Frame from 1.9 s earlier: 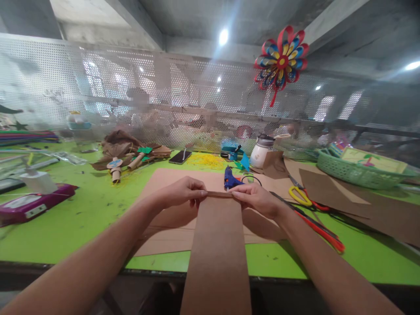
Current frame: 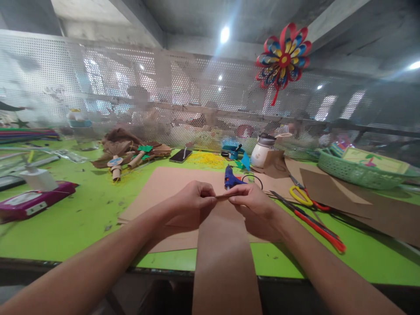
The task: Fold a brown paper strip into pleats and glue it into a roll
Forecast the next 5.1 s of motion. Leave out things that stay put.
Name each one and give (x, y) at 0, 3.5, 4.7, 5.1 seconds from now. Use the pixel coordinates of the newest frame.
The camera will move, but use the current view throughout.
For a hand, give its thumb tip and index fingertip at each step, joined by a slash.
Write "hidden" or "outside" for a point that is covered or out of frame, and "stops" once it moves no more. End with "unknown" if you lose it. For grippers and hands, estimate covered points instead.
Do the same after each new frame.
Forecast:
right hand: (228, 203)/(222, 198) (223, 201)/(223, 211) (227, 201)/(230, 210) (225, 204)/(238, 212)

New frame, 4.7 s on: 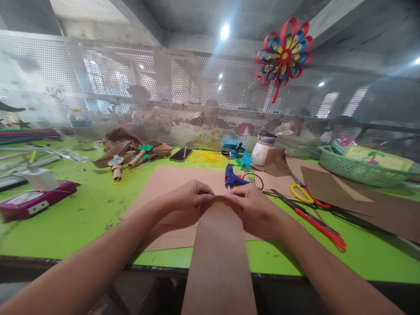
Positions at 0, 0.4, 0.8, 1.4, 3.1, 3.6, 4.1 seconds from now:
left hand: (214, 199)/(213, 205) (214, 202)/(209, 210) (220, 202)/(217, 208) (216, 199)/(210, 207) (217, 191)/(220, 198) (218, 202)/(215, 206) (216, 202)/(214, 205)
right hand: (227, 199)/(230, 208) (225, 202)/(238, 210) (224, 203)/(226, 210) (226, 201)/(236, 209) (230, 200)/(226, 203) (225, 204)/(223, 203) (228, 204)/(223, 200)

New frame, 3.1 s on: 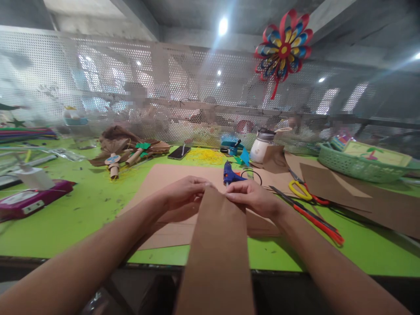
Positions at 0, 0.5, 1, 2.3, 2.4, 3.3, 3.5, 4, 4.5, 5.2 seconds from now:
brown paper strip: (219, 250) (219, 254) (221, 254) (224, 257) (224, 257) (220, 255) (218, 255) (214, 254) (214, 255) (230, 256)
left hand: (215, 188)/(218, 196) (216, 200)/(213, 204) (214, 200)/(212, 203) (220, 203)/(214, 211) (219, 204)/(216, 211) (216, 202)/(218, 205) (215, 201)/(216, 205) (216, 201)/(219, 202) (216, 200)/(217, 204) (218, 201)/(214, 208)
right hand: (227, 198)/(224, 201) (223, 202)/(221, 200) (226, 201)/(221, 198) (225, 205)/(218, 201) (228, 207)/(219, 195) (228, 201)/(226, 204) (227, 201)/(225, 203) (226, 200)/(228, 207) (224, 200)/(226, 209) (225, 197)/(230, 203)

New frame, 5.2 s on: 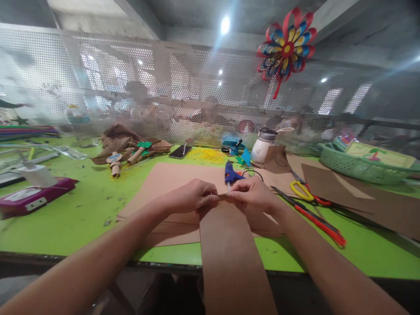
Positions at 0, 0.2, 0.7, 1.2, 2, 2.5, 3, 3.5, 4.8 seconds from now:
brown paper strip: (231, 255) (234, 255) (237, 256) (233, 255) (231, 253) (244, 248) (196, 250) (224, 253) (230, 255)
left hand: (219, 200)/(215, 207) (219, 201)/(215, 208) (216, 205)/(218, 208) (214, 201)/(204, 208) (215, 196)/(215, 204) (221, 196)/(227, 197) unknown
right hand: (226, 196)/(231, 203) (226, 195)/(231, 201) (229, 194)/(232, 200) (229, 192)/(240, 204) (230, 189)/(227, 196) (228, 199)/(219, 190) (229, 195)/(224, 197) (224, 196)/(223, 196) (222, 199)/(215, 191)

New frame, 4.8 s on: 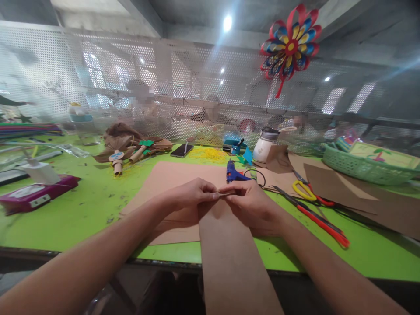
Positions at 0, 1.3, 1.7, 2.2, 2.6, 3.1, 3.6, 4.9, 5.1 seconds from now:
brown paper strip: (232, 254) (243, 251) (246, 250) (246, 247) (245, 248) (244, 248) (235, 251) (229, 251) (222, 252)
left hand: (224, 197)/(216, 206) (226, 191)/(220, 203) (226, 192)/(227, 202) (225, 188)/(226, 193) unknown
right hand: (224, 198)/(217, 190) (229, 186)/(227, 192) (228, 182)/(224, 184) (232, 178)/(227, 178) (233, 177)/(228, 177) (231, 181)/(227, 182) (228, 185)/(224, 186) (225, 193)/(219, 189) (226, 192)/(218, 194)

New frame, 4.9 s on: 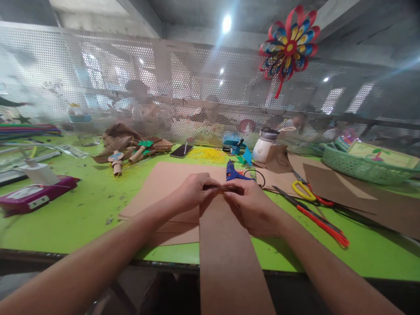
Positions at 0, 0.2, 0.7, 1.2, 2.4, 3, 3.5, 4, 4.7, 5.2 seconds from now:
brown paper strip: (229, 252) (222, 253) (194, 249) (189, 251) (200, 250) (203, 252) (203, 252) (201, 253) (203, 257) (199, 261)
left hand: (221, 190)/(225, 189) (219, 190)/(223, 190) (213, 188)/(216, 185) (208, 189)/(215, 186) (214, 186)/(215, 185) (214, 191)/(217, 191) (213, 192)/(218, 188) (207, 193)/(209, 196) (220, 198)/(215, 204) (216, 199)/(210, 205)

